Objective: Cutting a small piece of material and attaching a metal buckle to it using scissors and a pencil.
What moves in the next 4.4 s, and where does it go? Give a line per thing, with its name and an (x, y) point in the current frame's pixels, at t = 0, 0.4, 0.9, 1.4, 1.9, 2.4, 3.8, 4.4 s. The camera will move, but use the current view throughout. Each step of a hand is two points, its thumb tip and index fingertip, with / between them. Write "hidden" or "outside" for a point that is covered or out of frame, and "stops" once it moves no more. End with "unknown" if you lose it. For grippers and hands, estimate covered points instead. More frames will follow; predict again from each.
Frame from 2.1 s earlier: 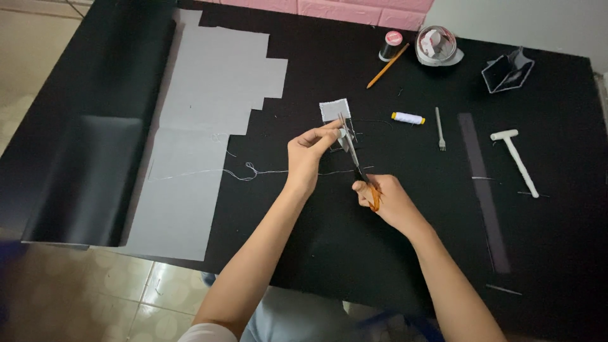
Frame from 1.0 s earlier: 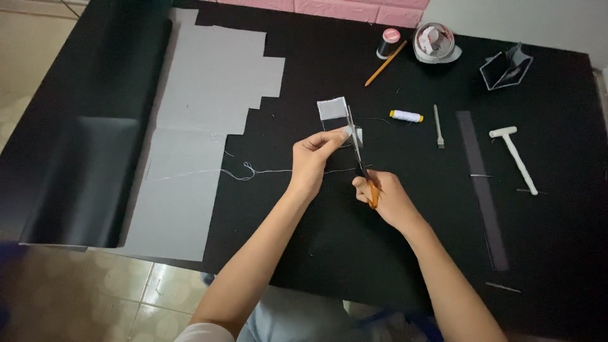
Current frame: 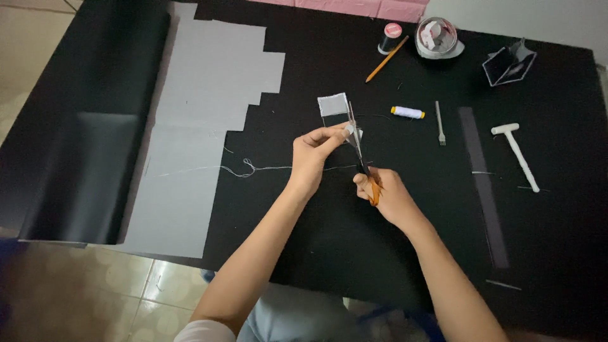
small gray square of material: (353, 134) (352, 138) (350, 140) (349, 141) (345, 143) (344, 140) (343, 138) (340, 137)

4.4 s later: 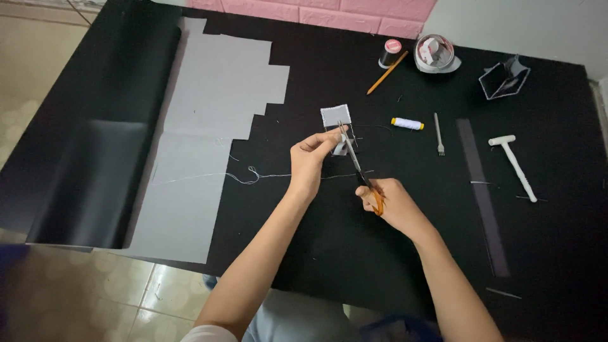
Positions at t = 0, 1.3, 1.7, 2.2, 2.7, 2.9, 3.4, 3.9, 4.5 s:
orange-handled scissors: (360, 173) (399, 161) (388, 155) stops
small gray square of material: (340, 146) (339, 158) (339, 158) (339, 158) (344, 159) (342, 157) (353, 152) (355, 149) (363, 156)
small round cutout of material: hidden hidden (344, 142) (360, 149) (383, 141) (395, 138) (379, 146) (370, 148) (364, 155)
left hand: (342, 137)/(344, 134) (326, 132)/(326, 130) (343, 146)/(342, 140) (331, 136)/(331, 133) (337, 164)/(338, 153) (346, 156)/(343, 153) (349, 151)/(352, 145) (350, 149)/(349, 133) (360, 152)/(362, 144)
right hand: (353, 187)/(364, 206) (401, 171)/(416, 171) (377, 160)/(376, 156) (362, 147)/(361, 142) (383, 140)/(385, 140) (392, 137)/(395, 138) (379, 145)/(384, 139) (367, 148)/(369, 146) (362, 153)/(365, 151)

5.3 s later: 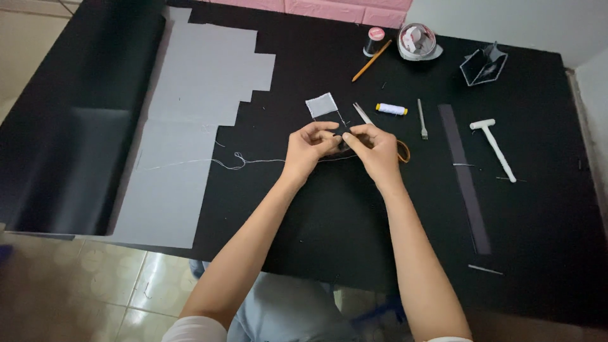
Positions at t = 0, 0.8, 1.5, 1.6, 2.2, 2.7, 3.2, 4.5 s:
orange pencil: (371, 61) (371, 61) (371, 61) (371, 61) (371, 61) (371, 61) (371, 66) (368, 162)
small gray square of material: (341, 141) (335, 145) (341, 181) (339, 187) stops
small round cutout of material: (344, 136) (347, 130) (365, 154) (356, 174) (337, 189) stops
left hand: (342, 142)/(338, 126) (335, 138)/(335, 136) (337, 190)/(339, 187) (339, 209)/(338, 197) (332, 218)/(333, 202) (333, 215)/(339, 192) (332, 219)/(340, 191) (335, 231)/(339, 201)
right hand: (341, 135)/(345, 129) (347, 132)/(347, 127) (366, 153)/(369, 149) (358, 175)/(357, 170) (340, 190)/(341, 186) (336, 160)/(337, 163) (359, 72)/(360, 73) (329, 162)/(337, 185)

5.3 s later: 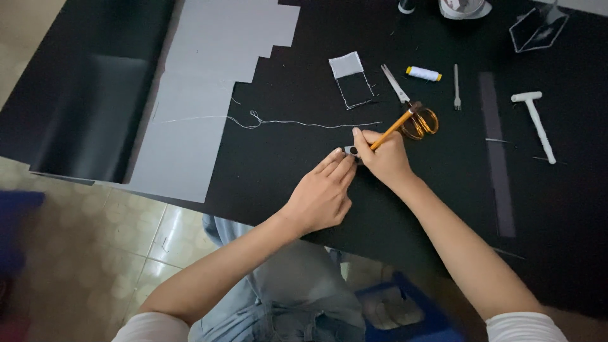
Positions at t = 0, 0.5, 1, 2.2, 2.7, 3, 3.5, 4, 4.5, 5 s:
orange pencil: (391, 129) (399, 142) (396, 142) (418, 128) (382, 205) (378, 200) (384, 191) (388, 192) (385, 194) (384, 196)
left hand: (347, 200)/(354, 167) (345, 198)/(356, 165) (344, 195)/(354, 164) (344, 195)/(352, 166) (345, 197)/(352, 169) (343, 191)/(351, 172) (357, 159)/(357, 152) (350, 160)/(354, 152) (354, 162)/(350, 155) (354, 162)/(350, 157)
right hand: (352, 132)/(359, 156) (363, 135)/(371, 160) (367, 133)/(374, 160) (368, 125)/(370, 143) (362, 176)/(364, 165) (359, 175)/(368, 167) (367, 165)/(374, 160) (373, 163)/(377, 161) (370, 165)/(374, 165) (369, 166)/(371, 170)

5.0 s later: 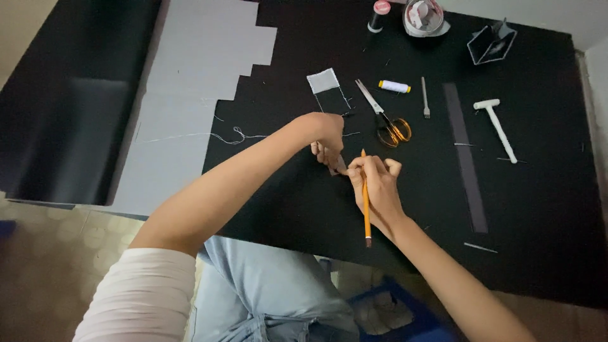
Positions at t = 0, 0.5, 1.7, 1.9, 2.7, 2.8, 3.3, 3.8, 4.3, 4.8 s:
orange pencil: (366, 198) (405, 190) (356, 165) (360, 163) (366, 163) (365, 164) (373, 157) (374, 155) (442, 114) (416, 118)
left hand: (336, 167)/(333, 164) (336, 169)/(334, 162) (335, 157)/(333, 157) (338, 155)/(336, 159) (334, 164)/(336, 161) (334, 162)/(336, 162) (335, 163)/(336, 164) (339, 162)/(338, 164) (328, 161)/(335, 155) (289, 108)/(296, 104)
right hand: (351, 171)/(353, 174) (379, 151)/(356, 160) (332, 153)/(347, 175) (334, 152)/(347, 175) (335, 153)/(349, 175) (339, 152)/(351, 175) (349, 147)/(357, 172) (350, 146)/(357, 171) (427, 111)/(412, 137) (415, 127)/(423, 135)

